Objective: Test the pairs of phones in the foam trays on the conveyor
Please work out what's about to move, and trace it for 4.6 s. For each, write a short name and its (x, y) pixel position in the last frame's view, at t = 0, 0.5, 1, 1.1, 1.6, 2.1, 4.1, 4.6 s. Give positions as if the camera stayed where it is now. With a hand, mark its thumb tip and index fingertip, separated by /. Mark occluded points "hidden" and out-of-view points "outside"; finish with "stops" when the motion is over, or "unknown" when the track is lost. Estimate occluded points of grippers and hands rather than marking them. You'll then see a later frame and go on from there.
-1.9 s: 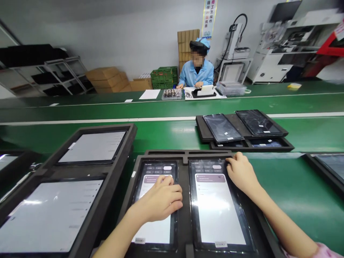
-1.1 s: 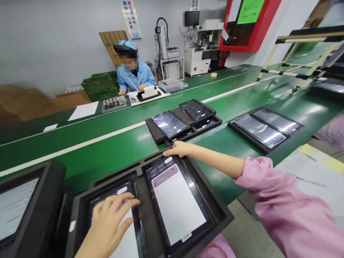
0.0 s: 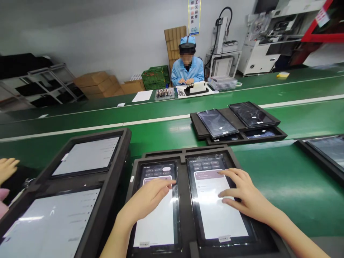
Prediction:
black foam tray with two tablets: (185, 204) (185, 204) (185, 204) (185, 204) (185, 204) (185, 204) (185, 199) (229, 185)
left hand: (167, 186)/(175, 180) (177, 188)/(179, 180) (174, 175)/(179, 174) (174, 174)/(179, 174) (165, 182)/(174, 171) (154, 184)/(161, 169) unknown
right hand: (224, 193)/(219, 195) (244, 183)/(233, 175) (242, 181)/(233, 172) (242, 180)/(233, 171) (238, 178)/(228, 172) (233, 191)/(225, 190) (239, 170)/(235, 156) (293, 185)/(283, 187)

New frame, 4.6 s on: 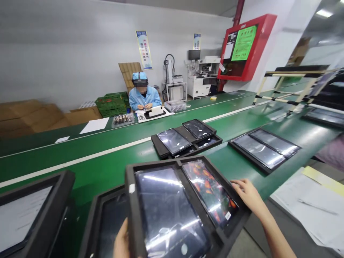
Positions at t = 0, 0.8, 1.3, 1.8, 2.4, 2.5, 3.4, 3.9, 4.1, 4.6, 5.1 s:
black foam tray with two tablets: (191, 201) (186, 180) stops
black foam tray with two tablets: (110, 226) (110, 226) (110, 226) (110, 226) (152, 245) (152, 243) (155, 242) stops
left hand: (153, 228)/(138, 204) (161, 200)/(167, 190) (146, 196)/(143, 179) (136, 216)/(136, 199) outside outside outside outside outside outside outside
right hand: (232, 181)/(230, 184) (241, 168)/(244, 163) (196, 184)/(188, 177) (200, 189)/(197, 175) (209, 209)/(207, 199) (202, 212)/(203, 195) (197, 209)/(194, 208) (200, 210)/(196, 209) (201, 209)/(197, 211) outside (204, 234)/(191, 219)

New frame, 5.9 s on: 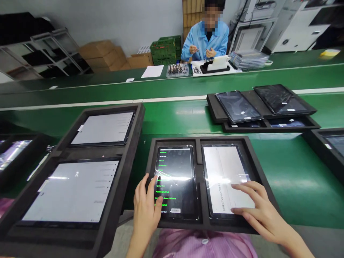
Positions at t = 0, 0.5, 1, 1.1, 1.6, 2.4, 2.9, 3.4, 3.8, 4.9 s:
left hand: (160, 195)/(156, 177) (160, 195)/(155, 175) (159, 194)/(154, 175) (159, 195)/(154, 175) (162, 192)/(160, 175) (185, 164)/(189, 153) (188, 159)/(195, 148) (184, 158)/(185, 160) (179, 151)/(182, 156) (183, 147)/(177, 148)
right hand: (246, 211)/(232, 211) (259, 232)/(238, 209) (251, 216)/(231, 199) (247, 217)/(228, 195) (239, 201)/(233, 187) (227, 193)/(222, 176) (232, 152)/(225, 147) (235, 154)/(226, 153) (239, 152)/(228, 149) (228, 142)/(232, 147)

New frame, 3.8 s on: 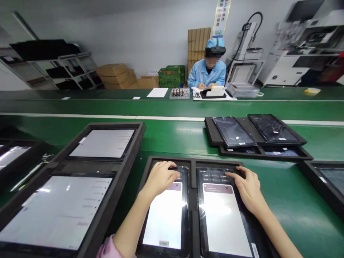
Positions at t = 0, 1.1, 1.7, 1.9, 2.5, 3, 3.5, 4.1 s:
left hand: (176, 173)/(178, 178) (180, 168)/(174, 169) (184, 170)/(174, 165) (185, 170)/(175, 165) (176, 170)/(177, 166) (186, 183)/(181, 169) (181, 181)/(180, 166) (185, 178)/(182, 168)
right hand: (235, 179)/(226, 175) (226, 166)/(230, 173) unknown

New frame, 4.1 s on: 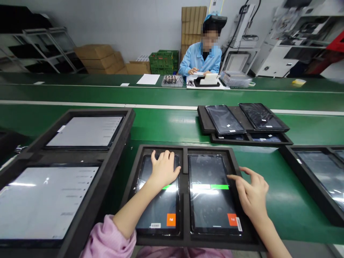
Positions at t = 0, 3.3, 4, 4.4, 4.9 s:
black foam tray with two tablets: (185, 193) (181, 150) (247, 169) (282, 172) (304, 186)
right hand: (237, 181)/(227, 177) (238, 201)/(239, 193) (309, 225)/(300, 215) (304, 214)/(299, 214) (314, 216)/(331, 222)

